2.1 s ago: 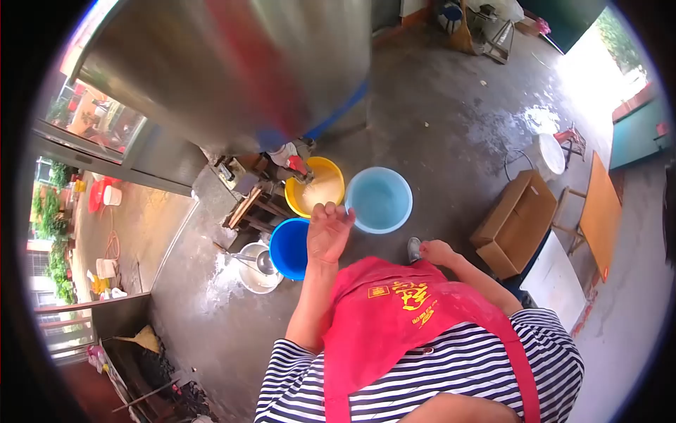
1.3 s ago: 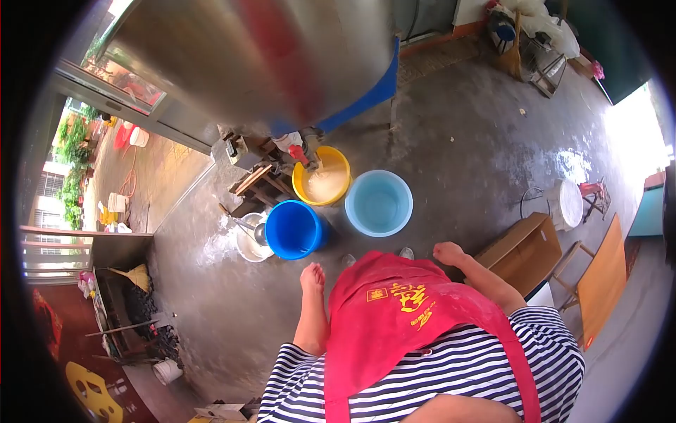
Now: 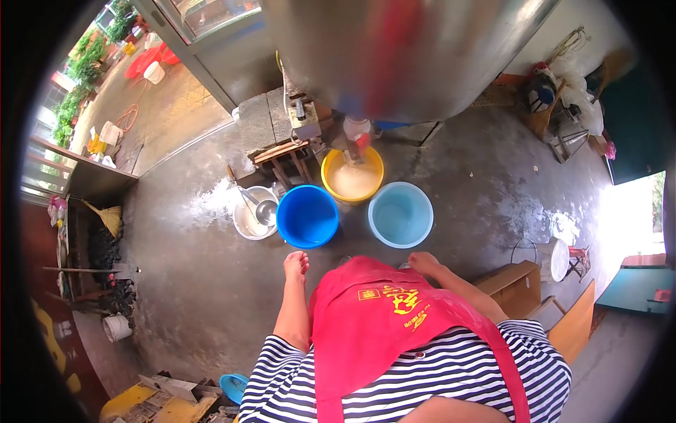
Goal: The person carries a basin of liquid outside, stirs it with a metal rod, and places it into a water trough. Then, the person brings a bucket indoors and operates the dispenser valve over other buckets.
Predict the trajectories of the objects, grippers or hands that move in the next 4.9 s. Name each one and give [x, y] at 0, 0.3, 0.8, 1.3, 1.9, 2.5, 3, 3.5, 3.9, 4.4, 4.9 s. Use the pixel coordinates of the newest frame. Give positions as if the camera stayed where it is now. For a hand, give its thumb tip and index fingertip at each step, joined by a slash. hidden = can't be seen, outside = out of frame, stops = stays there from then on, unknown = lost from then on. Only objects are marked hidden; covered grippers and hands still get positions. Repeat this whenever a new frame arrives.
left hand: [301, 252]/[301, 252] [288, 257]/[288, 256] [287, 247]/[286, 247] [294, 243]/[292, 243] [300, 245]/[299, 245] [316, 240]/[315, 242] [319, 247]/[320, 246] [315, 251]/[315, 250] [307, 257]/[308, 256] [312, 253]/[312, 252] [315, 252]/[316, 252]
right hand: [411, 262]/[412, 263] [398, 256]/[398, 255] [413, 264]/[416, 267] [412, 265]/[413, 264] [413, 264]/[414, 266] [413, 282]/[414, 284] [413, 283]/[413, 284] [407, 283]/[409, 285] [404, 277]/[406, 279] [406, 282]/[406, 283] [408, 283]/[408, 285]

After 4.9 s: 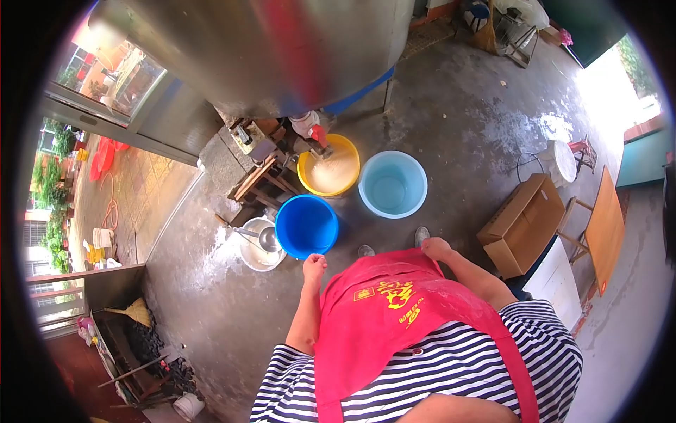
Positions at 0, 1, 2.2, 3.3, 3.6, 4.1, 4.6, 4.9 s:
dark blue plastic bucket: [306, 227] [306, 227] [306, 227] [306, 227] [306, 227] [306, 227] [308, 227] [340, 227]
left hand: [322, 258]/[323, 258] [325, 258]/[326, 258] [325, 259]/[325, 258] [275, 159]/[278, 160] [275, 160]/[279, 162] [316, 248]/[314, 258] [324, 254]/[319, 253] [352, 264]/[345, 261]
right hand: [425, 249]/[426, 250] [420, 244]/[423, 246] [415, 226]/[416, 226] [444, 197]/[445, 197] [431, 196]/[430, 195] [431, 217]/[432, 218] [401, 236]/[401, 236] [395, 232]/[397, 229]

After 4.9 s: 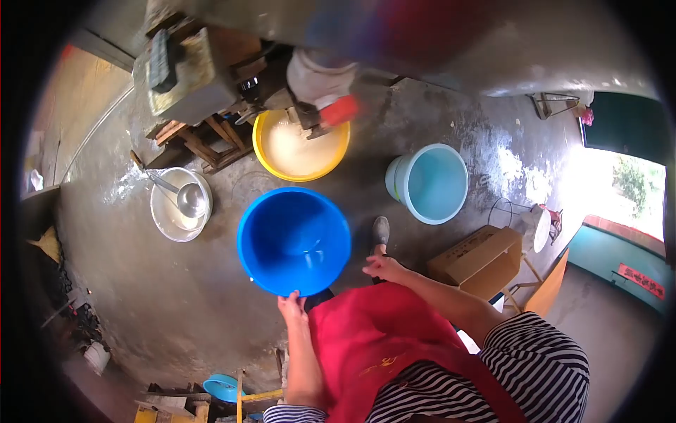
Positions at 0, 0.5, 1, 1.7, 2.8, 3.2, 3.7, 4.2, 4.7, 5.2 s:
dark blue plastic bucket: [294, 241] [386, 200] [397, 145] [388, 131] stops
left hand: [297, 292]/[288, 284] [360, 242]/[353, 235] [359, 229]/[356, 225] [313, 269]/[311, 267] [254, 285]/[253, 283] [268, 285]/[266, 283] [274, 191]/[274, 189] [227, 120]/[229, 122] [236, 126]/[235, 132] [304, 181]/[300, 183]
right hand: [367, 273]/[368, 264] [406, 236]/[405, 231] [406, 181]/[406, 181] [378, 244]/[380, 241] [319, 271]/[321, 266] [355, 256]/[355, 253] [386, 258]/[387, 254] [393, 255]/[393, 253] [384, 246]/[386, 244] [392, 158]/[386, 163]

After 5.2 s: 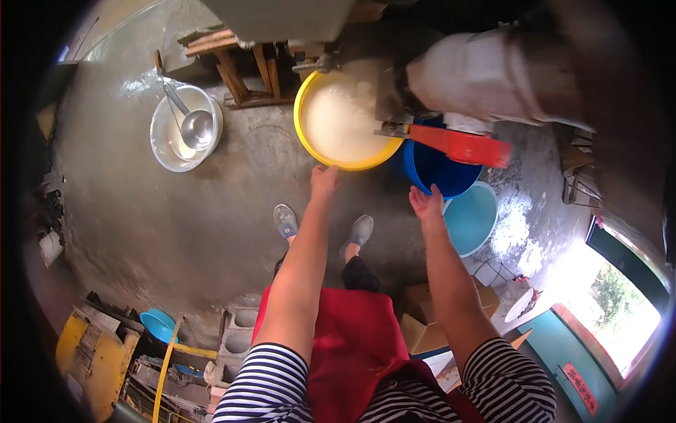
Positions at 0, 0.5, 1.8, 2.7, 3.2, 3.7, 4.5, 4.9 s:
dark blue plastic bucket: [438, 167] [438, 153] [437, 150] [390, 131] [375, 127] [360, 125] stops
yellow bucket with wire handle: [349, 117] [348, 116] [340, 124] [302, 156] [270, 191] [270, 191] [268, 190] [262, 191]
left hand: [333, 167]/[327, 166] [340, 161]/[333, 155] [314, 167]/[309, 163] [270, 199]/[268, 191] [245, 233]/[242, 227] [242, 233]/[238, 229] [232, 151]/[236, 156] [225, 171]/[224, 168]
right hand: [433, 185]/[423, 186] [455, 174]/[454, 172] [463, 162]/[464, 161] [428, 138]/[435, 133] [410, 159]/[412, 154] [343, 177]/[340, 184] [308, 41]/[285, 63] [239, 220]/[241, 223]

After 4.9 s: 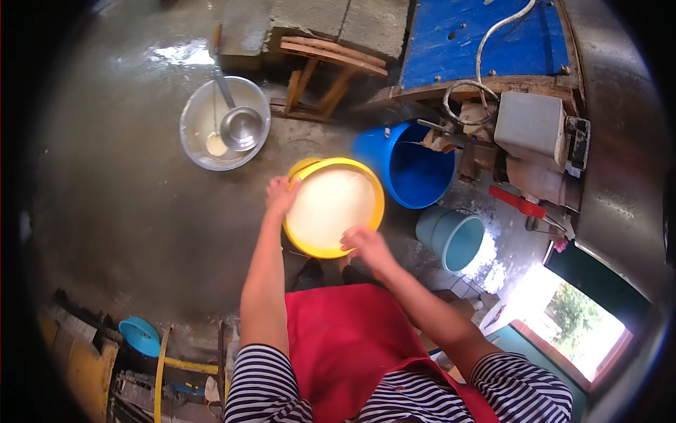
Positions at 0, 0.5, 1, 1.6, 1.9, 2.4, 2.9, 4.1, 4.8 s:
yellow bucket with wire handle: [333, 207] [334, 219] [209, 267] hidden hidden hidden hidden hidden hidden
left hand: [299, 182]/[288, 178] [350, 222]/[348, 228] [205, 273]/[198, 282] unknown
right hand: [349, 235]/[346, 237] [352, 245]/[343, 249] [234, 295]/[243, 292] unknown

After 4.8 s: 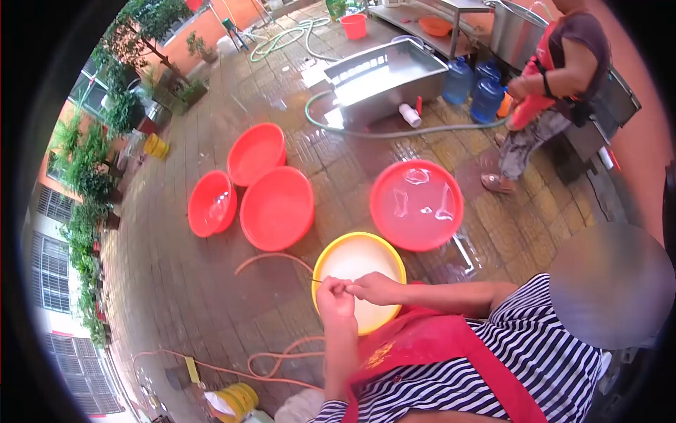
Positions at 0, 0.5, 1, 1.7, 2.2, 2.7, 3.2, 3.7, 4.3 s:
yellow bucket with wire handle: [358, 282] [310, 139] [319, 54] [334, 20] [338, 34] [340, 48] [342, 61] [348, 74] [351, 76]
left hand: [335, 277]/[332, 283] [296, 121]/[291, 123] [314, 35]/[309, 35] [330, 7]/[327, 7] [336, 21]/[334, 21] [341, 36]/[341, 37] [223, 111]/[224, 111] [220, 135]/[220, 137] [217, 121]/[217, 123]
right hand: [350, 288]/[359, 295] [302, 132]/[310, 144] [317, 43]/[320, 54] [332, 13]/[333, 21] [339, 28]/[339, 34] [341, 40]/[342, 47] [350, 50]/[350, 53] [358, 60]/[358, 63] [358, 65]/[360, 69]

